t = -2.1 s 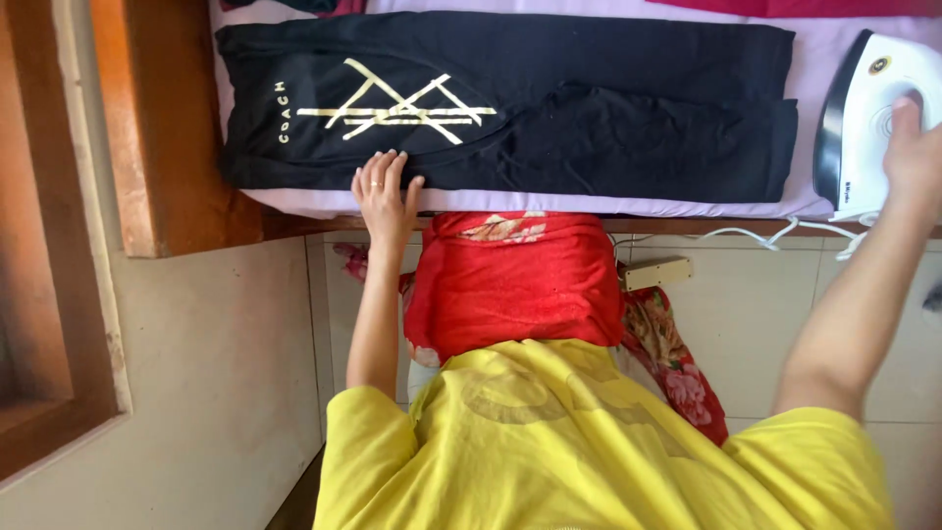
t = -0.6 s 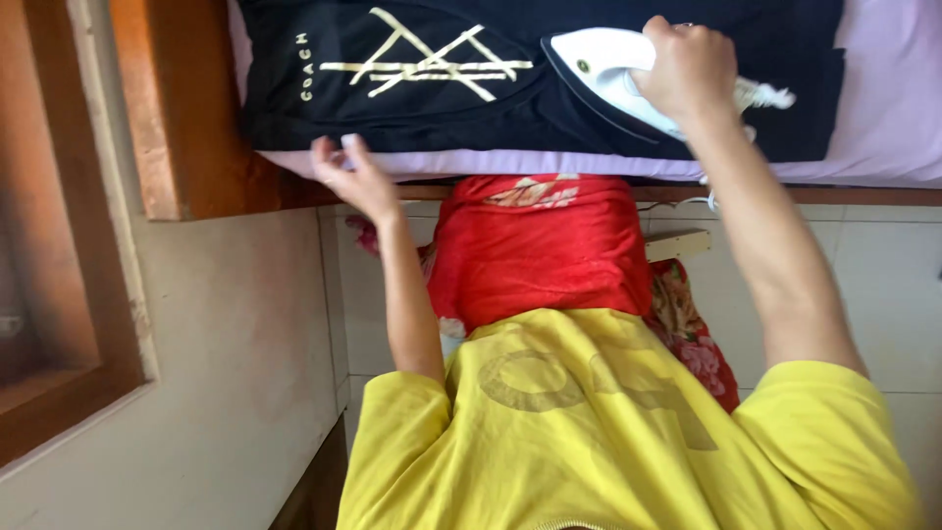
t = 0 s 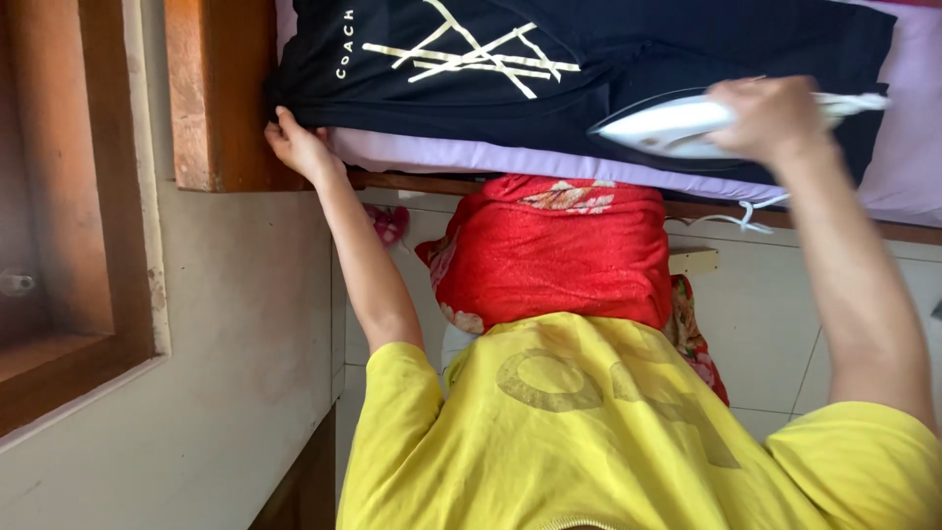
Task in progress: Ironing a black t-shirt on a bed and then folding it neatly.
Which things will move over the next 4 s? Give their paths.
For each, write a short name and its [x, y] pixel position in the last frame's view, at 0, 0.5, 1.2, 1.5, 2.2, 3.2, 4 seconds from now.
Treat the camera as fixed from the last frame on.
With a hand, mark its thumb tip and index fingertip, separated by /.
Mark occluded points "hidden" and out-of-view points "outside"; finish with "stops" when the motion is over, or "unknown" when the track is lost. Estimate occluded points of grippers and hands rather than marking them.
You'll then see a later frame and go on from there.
black printed t-shirt: [581, 71] [593, 63] [583, 65] [588, 68] [563, 71] [590, 53] [590, 53]
white electric iron: [699, 125] [731, 100] [683, 113] [640, 147] [776, 143] [804, 144] [791, 139]
left hand: [282, 108]/[285, 108] [283, 115]/[276, 108] [276, 115]/[271, 109] [284, 113]/[277, 100] [276, 102]/[259, 98] [644, 32]/[642, 29] [637, 36]/[636, 32]
right hand: [712, 128]/[715, 100] [747, 95]/[771, 79] [692, 106]/[706, 90] [644, 145]/[644, 119] [798, 131]/[820, 113] [818, 130]/[851, 128] [813, 101]/[842, 84]

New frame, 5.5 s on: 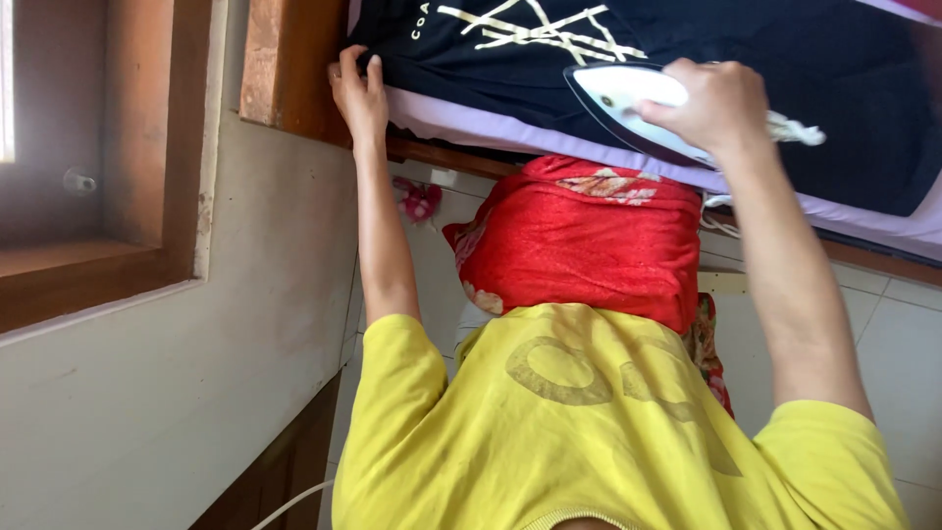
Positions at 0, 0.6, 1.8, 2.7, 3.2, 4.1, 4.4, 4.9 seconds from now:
black printed t-shirt: [640, 52] [637, 68] [654, 70] [681, 57] [611, 47] [527, 16] [522, 15] [675, 83]
white electric iron: [659, 112] [668, 136] [737, 132] outside stops
left hand: [374, 59]/[359, 41] [376, 51]/[365, 48] [358, 59]/[353, 70] [734, 142]/[751, 109] [787, 88]/[779, 76] outside outside [559, 53]/[528, 15]
right hand: [636, 110]/[673, 83] [638, 159]/[669, 127] [720, 116]/[766, 103] [854, 149]/[910, 150] [760, 150]/[856, 59] [690, 77]/[710, 54] [622, 47]/[646, 11] [806, 127]/[825, 91]

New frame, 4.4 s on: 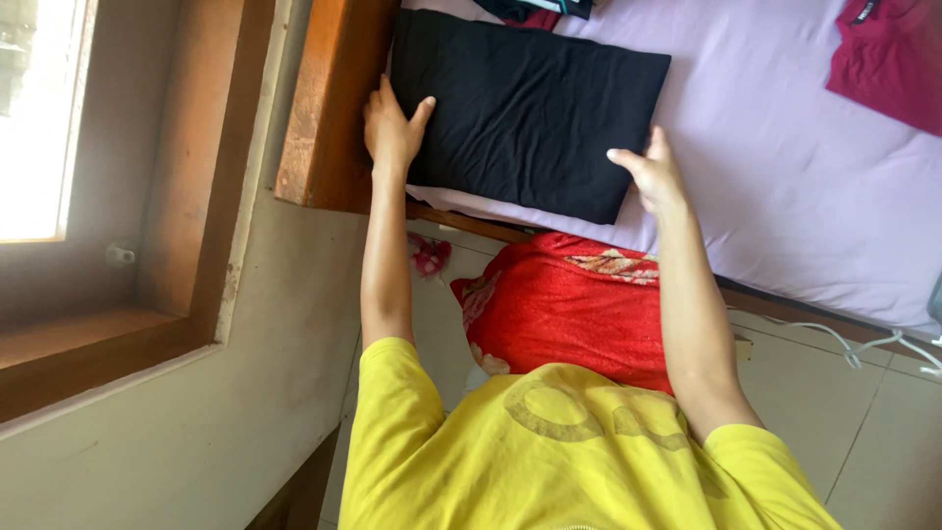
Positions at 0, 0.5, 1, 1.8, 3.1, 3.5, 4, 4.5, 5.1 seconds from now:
black printed t-shirt: [527, 118] [662, 185] [648, 188] [642, 188] [653, 195] [645, 193] [655, 202] [670, 205] [653, 187]
left hand: [431, 100]/[382, 73] [559, 155]/[532, 122] [561, 74]/[551, 76] [534, 143]/[517, 106] [513, 244]/[510, 239] [504, 241]/[499, 237] [519, 248]/[510, 231] [525, 210]/[520, 202] [553, 180]/[506, 158]
right hand: [615, 153]/[637, 122] [781, 233]/[798, 201] [794, 150]/[799, 148] [751, 185]/[789, 153] [743, 271]/[778, 247] [585, 248]/[590, 227] [563, 195]/[559, 184] [580, 204]/[576, 199] [775, 215]/[824, 203]

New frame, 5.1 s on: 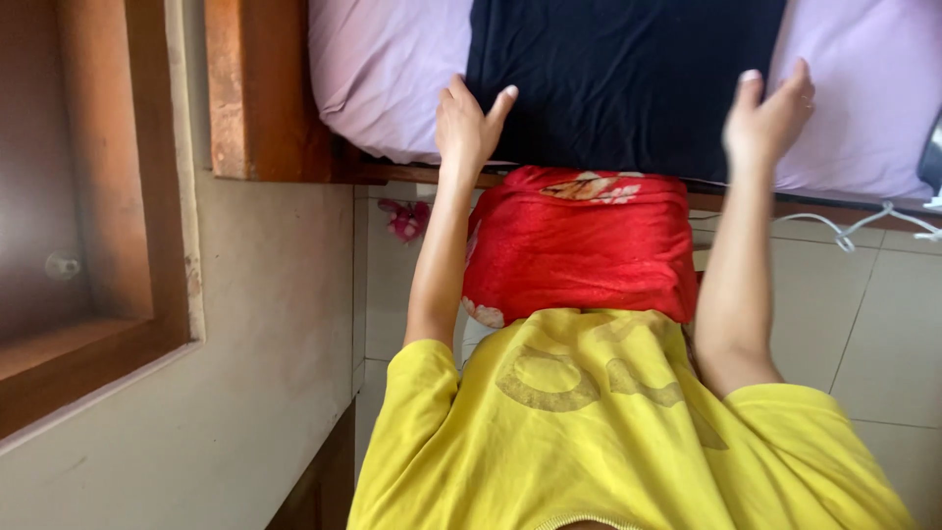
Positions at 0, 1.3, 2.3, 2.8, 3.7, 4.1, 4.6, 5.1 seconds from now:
black printed t-shirt: [621, 77] [642, 89] [642, 89] [648, 88] [631, 81] [638, 94] [636, 79] [621, 60]
white electric iron: [933, 159] [933, 159] [933, 159] [933, 159] outside [647, 107] [603, 38] [620, 25]
left hand: [511, 86]/[458, 74] [597, 48]/[588, 6] [586, 17]/outside outside [498, 129]/[469, 114] [486, 130]/[471, 137] [479, 119]/[468, 123] outside
right hand: [757, 83]/[807, 58] [626, 98]/[635, 54] [706, 41]/[727, 7] [798, 29]/[818, 14] outside [633, 108]/[655, 78] [604, 18]/outside [608, 1]/outside

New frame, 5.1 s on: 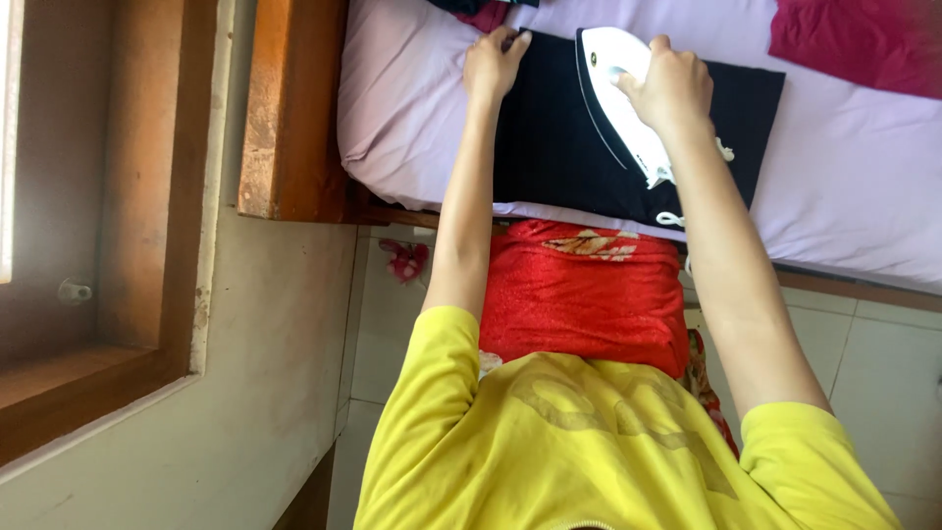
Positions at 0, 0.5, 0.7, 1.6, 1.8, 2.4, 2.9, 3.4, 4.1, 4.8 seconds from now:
white electric iron: [630, 103] [569, 77] [577, 116] [757, 139] [773, 119] [667, 132] [665, 176] [695, 179] [570, 92] [547, 155]
left hand: [525, 32]/[512, 26] [515, 23]/[507, 30] [512, 24]/[505, 34] [516, 17]/[510, 28] [517, 21]/[509, 31] [491, 164]/[474, 166] [467, 171]/[470, 174] [466, 171]/[469, 175] [473, 172]/[478, 176] [452, 155]/[451, 151]
right hand: [618, 80]/[654, 57] [564, 51]/[581, 9] [564, 89]/[572, 36] [760, 113]/[783, 83] [789, 79]/[807, 76] [641, 141]/[673, 119] [642, 203]/[667, 168] [683, 209]/[710, 176] [556, 73]/[583, 48] [533, 136]/[544, 93]

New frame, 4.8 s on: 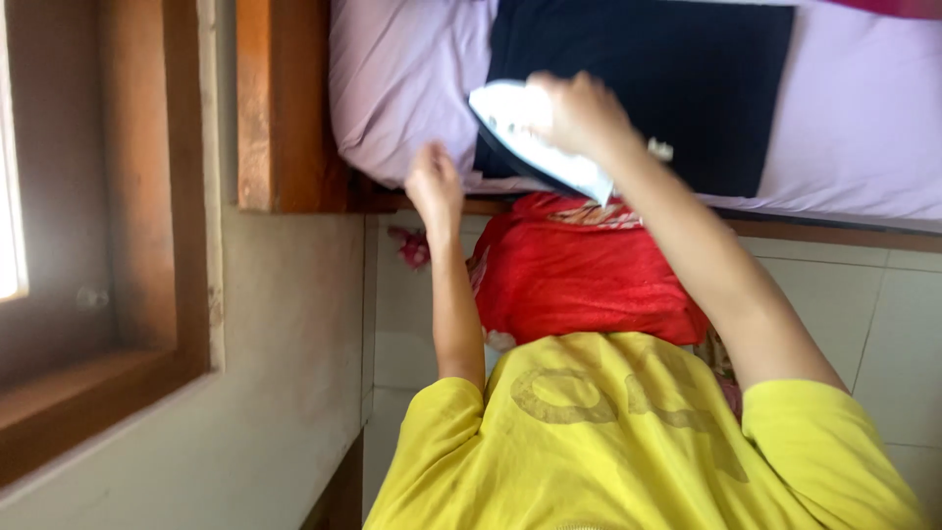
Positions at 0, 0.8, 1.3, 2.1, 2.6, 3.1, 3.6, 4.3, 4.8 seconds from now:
black printed t-shirt: [636, 91] [636, 91] [594, 100] outside [646, 63] [637, 75] [640, 64] [638, 88] [643, 84]
white electric iron: [545, 135] [843, 125] [847, 125] [878, 103] [888, 82] [688, 67] [681, 63] [635, 56] [603, 51]
left hand: [448, 143]/[446, 139] [635, 86]/[623, 57] [753, 158]/[715, 109] outside [520, 154]/[513, 108] [503, 176]/[503, 175] [592, 107]/[571, 56] [507, 169]/[501, 180] [509, 172]/[501, 180]
right hand: [530, 117]/[539, 71] [866, 83]/[916, 75] [868, 85]/[930, 72] [900, 63]/outside [910, 58]/outside [684, 28]/outside [686, 23]/outside unknown

